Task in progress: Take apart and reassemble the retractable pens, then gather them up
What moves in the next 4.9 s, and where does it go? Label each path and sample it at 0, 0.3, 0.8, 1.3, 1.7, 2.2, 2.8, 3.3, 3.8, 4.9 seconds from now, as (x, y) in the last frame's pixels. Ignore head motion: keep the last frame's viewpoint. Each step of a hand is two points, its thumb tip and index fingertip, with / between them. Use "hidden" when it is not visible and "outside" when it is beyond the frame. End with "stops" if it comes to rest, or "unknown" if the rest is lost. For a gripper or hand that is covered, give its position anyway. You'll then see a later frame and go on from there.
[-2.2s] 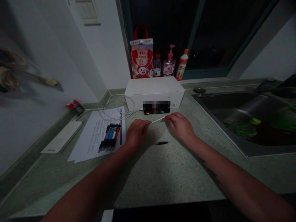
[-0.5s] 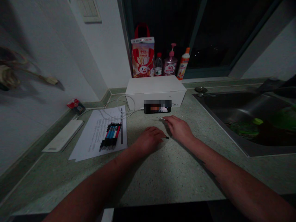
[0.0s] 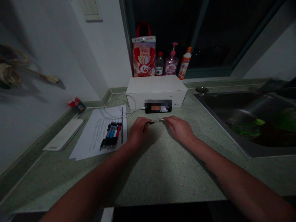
red retractable pen: (166, 121) (165, 122) (160, 126) stops
left hand: (148, 124)/(152, 122) (145, 121)/(149, 120) (151, 126)/(154, 125) (151, 127)/(153, 126) (153, 128)/(154, 126) (152, 128)/(152, 125) stops
right hand: (168, 123)/(162, 120) (168, 123)/(161, 121) (161, 128)/(157, 124) (160, 130)/(157, 126) (160, 129)/(158, 128) (160, 129)/(156, 127) (160, 130)/(155, 126) (160, 129)/(156, 125) (161, 129)/(156, 125) (161, 128)/(159, 130)

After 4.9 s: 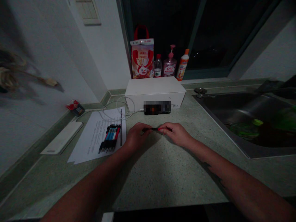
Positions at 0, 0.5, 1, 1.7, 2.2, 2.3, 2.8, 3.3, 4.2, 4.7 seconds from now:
red retractable pen: (159, 129) (164, 127) (162, 125) (162, 125) (176, 124) (177, 123) (181, 123) (181, 122) (166, 124) (162, 125)
black pen grip section: (152, 129) (160, 134) (157, 131) (157, 132) (178, 135) (179, 136) (181, 136) (181, 136) (159, 131) (155, 130)
left hand: (149, 130)/(151, 129) (158, 141)/(159, 141) (154, 137)/(155, 136) (153, 136)/(155, 136) (156, 138)/(158, 130) (155, 137)/(158, 130) (156, 137)/(159, 133) (156, 137)/(159, 133) (156, 134)/(159, 136) (153, 134)/(155, 134)
right hand: (160, 130)/(158, 131) (166, 119)/(169, 116) (166, 118)/(168, 114) (166, 118)/(167, 115) (173, 116)/(171, 110) (174, 115)/(172, 107) (174, 115)/(173, 110) (174, 115)/(172, 110) (169, 117)/(165, 118) (165, 120)/(164, 119)

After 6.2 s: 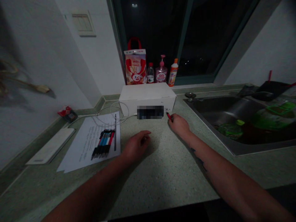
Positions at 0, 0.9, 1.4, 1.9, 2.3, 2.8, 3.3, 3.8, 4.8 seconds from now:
red retractable pen: (111, 138) hidden hidden (150, 134) (151, 130) (152, 132) (153, 133) (152, 133) (159, 125)
black pen grip section: hidden hidden hidden hidden (142, 132) (142, 133) (143, 134) (143, 133) (152, 147)
left hand: (148, 139)/(150, 134) (114, 131)/(115, 133) (121, 134)/(122, 135) (145, 139)/(147, 136) (141, 133)/(144, 133) (143, 135)/(146, 134) (144, 135)/(147, 134) (144, 135)/(147, 134) (153, 147)/(152, 145)
right hand: (170, 120)/(171, 118) (166, 123)/(167, 121) (161, 127)/(161, 126) (152, 135)/(150, 136) (158, 127)/(159, 131) (155, 131)/(154, 131) (155, 130)/(156, 136) (154, 133)/(151, 132) (158, 126)/(156, 125)

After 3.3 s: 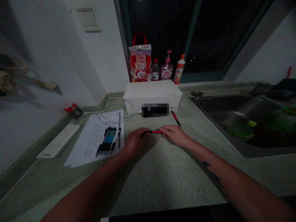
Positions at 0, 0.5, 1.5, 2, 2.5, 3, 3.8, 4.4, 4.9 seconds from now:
red retractable pen: (157, 132) (156, 132) (163, 124) (155, 131) stops
black pen grip section: (147, 132) (147, 132) (156, 146) (156, 145) (156, 145) (156, 145) (156, 145) (148, 135) (148, 136)
thin white ink refill: hidden hidden (167, 145) (165, 144) (165, 144) (165, 144) (165, 144) (156, 133) (156, 135)
left hand: (147, 134)/(151, 132) (148, 134)/(151, 132) (157, 146)/(156, 144) (153, 133)/(155, 135) (149, 135)/(151, 135) (150, 134)/(152, 136) (156, 146)/(157, 146) (147, 137)/(151, 133) (148, 137)/(150, 137)
right hand: (159, 129)/(160, 135) (158, 132)/(155, 131) (162, 125)/(160, 123) (158, 129)/(153, 130) (158, 129)/(156, 129) (157, 130)/(155, 130) (159, 131)/(157, 130) (161, 131)/(159, 132) (162, 134)/(160, 136)

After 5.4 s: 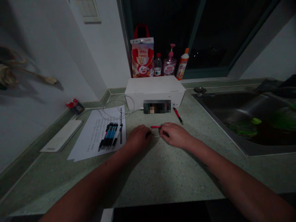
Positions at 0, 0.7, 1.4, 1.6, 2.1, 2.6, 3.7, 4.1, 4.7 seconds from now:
black pen grip section: (148, 134) (152, 132) (155, 128) (155, 129) (155, 128) (155, 128) (158, 142) stops
left hand: (149, 135)/(151, 136) (154, 135)/(155, 129) (150, 130)/(153, 130) (150, 130)/(153, 130) (151, 130)/(153, 130) (152, 130)/(154, 130) (143, 132)/(147, 133) (144, 133)/(148, 133) (146, 130)/(148, 132)
right hand: (162, 135)/(162, 136) (157, 136)/(153, 132) (159, 129)/(158, 131) (159, 129)/(158, 130) (159, 129)/(158, 131) (157, 130)/(155, 128) (156, 146)/(152, 143) (156, 148)/(154, 143) (157, 144)/(158, 142)

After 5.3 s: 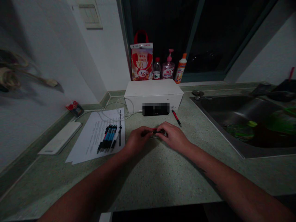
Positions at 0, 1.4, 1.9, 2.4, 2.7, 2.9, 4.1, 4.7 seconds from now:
black pen grip section: (155, 131) (156, 130) (154, 130) (155, 133) (161, 145) stops
left hand: (151, 133)/(153, 132) (151, 133)/(152, 132) (151, 132)/(153, 132) (152, 137)/(154, 136) (155, 147)/(156, 146) (149, 137)/(150, 138) (151, 137)/(153, 138) (146, 130)/(147, 133)

